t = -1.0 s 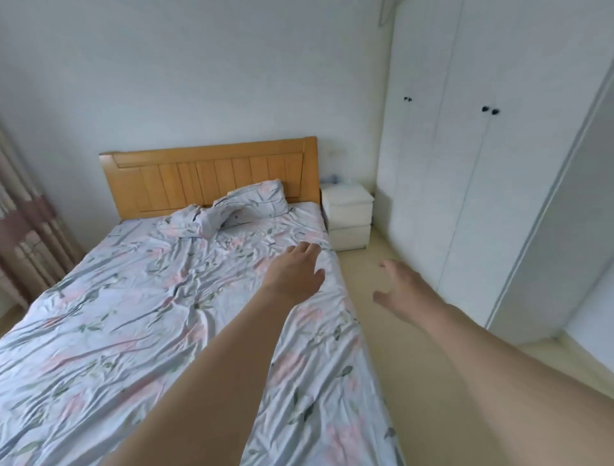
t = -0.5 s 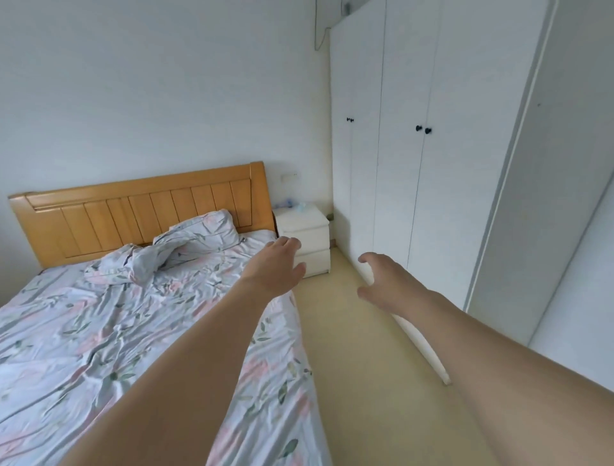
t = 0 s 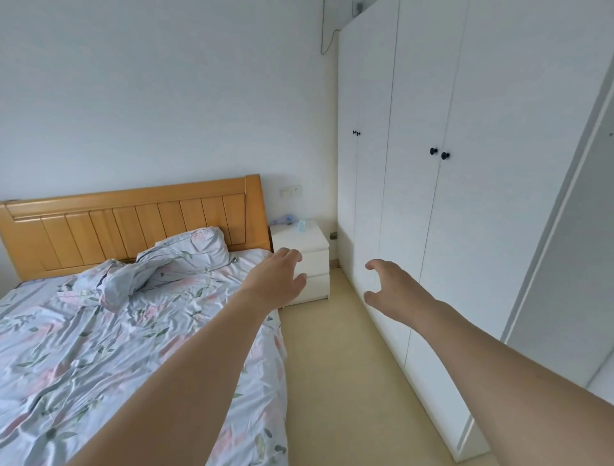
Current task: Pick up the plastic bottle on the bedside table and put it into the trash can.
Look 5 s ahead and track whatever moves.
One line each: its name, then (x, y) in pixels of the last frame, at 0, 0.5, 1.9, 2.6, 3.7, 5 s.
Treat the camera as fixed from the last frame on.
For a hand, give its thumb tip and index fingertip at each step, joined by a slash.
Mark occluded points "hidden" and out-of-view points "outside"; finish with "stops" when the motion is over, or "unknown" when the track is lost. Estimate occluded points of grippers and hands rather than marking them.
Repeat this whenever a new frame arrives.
clear plastic bottle with colorful blue label: (285, 220) (285, 220) (285, 220) (289, 222) (266, 204) (268, 353)
pale blue plastic bottle with white label: (301, 226) (301, 226) (301, 226) (301, 225) (279, 201) (241, 329)
left hand: (304, 269)/(300, 254) (317, 212)/(313, 207) (280, 186)/(279, 185) (285, 223)/(283, 217) (270, 200)/(260, 204) (272, 340)/(271, 380)
right hand: (368, 291)/(367, 261) (361, 216)/(360, 205) (304, 185)/(308, 186) (295, 222)/(304, 223) (278, 197)/(282, 200) (244, 319)/(244, 329)

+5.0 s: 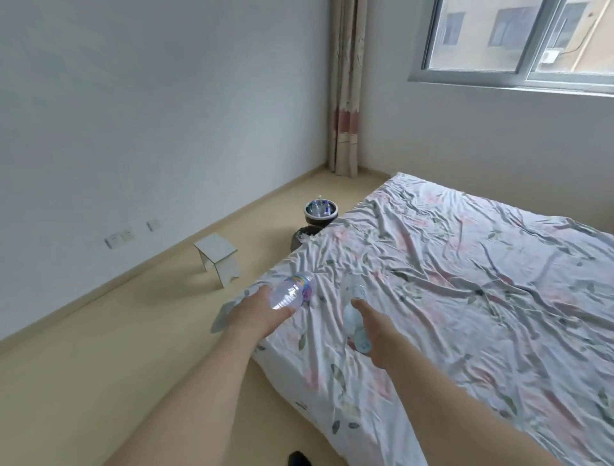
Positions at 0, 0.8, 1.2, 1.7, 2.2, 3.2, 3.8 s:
clear plastic bottle with colorful blue label: (291, 293) (165, 187) (153, 171) (168, 153) (214, 135) (298, 147) (313, 199)
pale blue plastic bottle with white label: (356, 312) (218, 206) (200, 188) (206, 168) (240, 153) (311, 161) (322, 200)
left hand: (295, 301)/(271, 282) (170, 193)/(161, 193) (154, 178)/(148, 176) (168, 158)/(165, 158) (213, 140)/(215, 141) (295, 148)/(295, 149) (312, 198)/(310, 199)
right hand: (349, 302)/(353, 314) (209, 194)/(217, 208) (191, 176)/(199, 188) (201, 157)/(206, 167) (236, 143)/(239, 152) (310, 154)/(315, 162) (320, 199)/(324, 200)

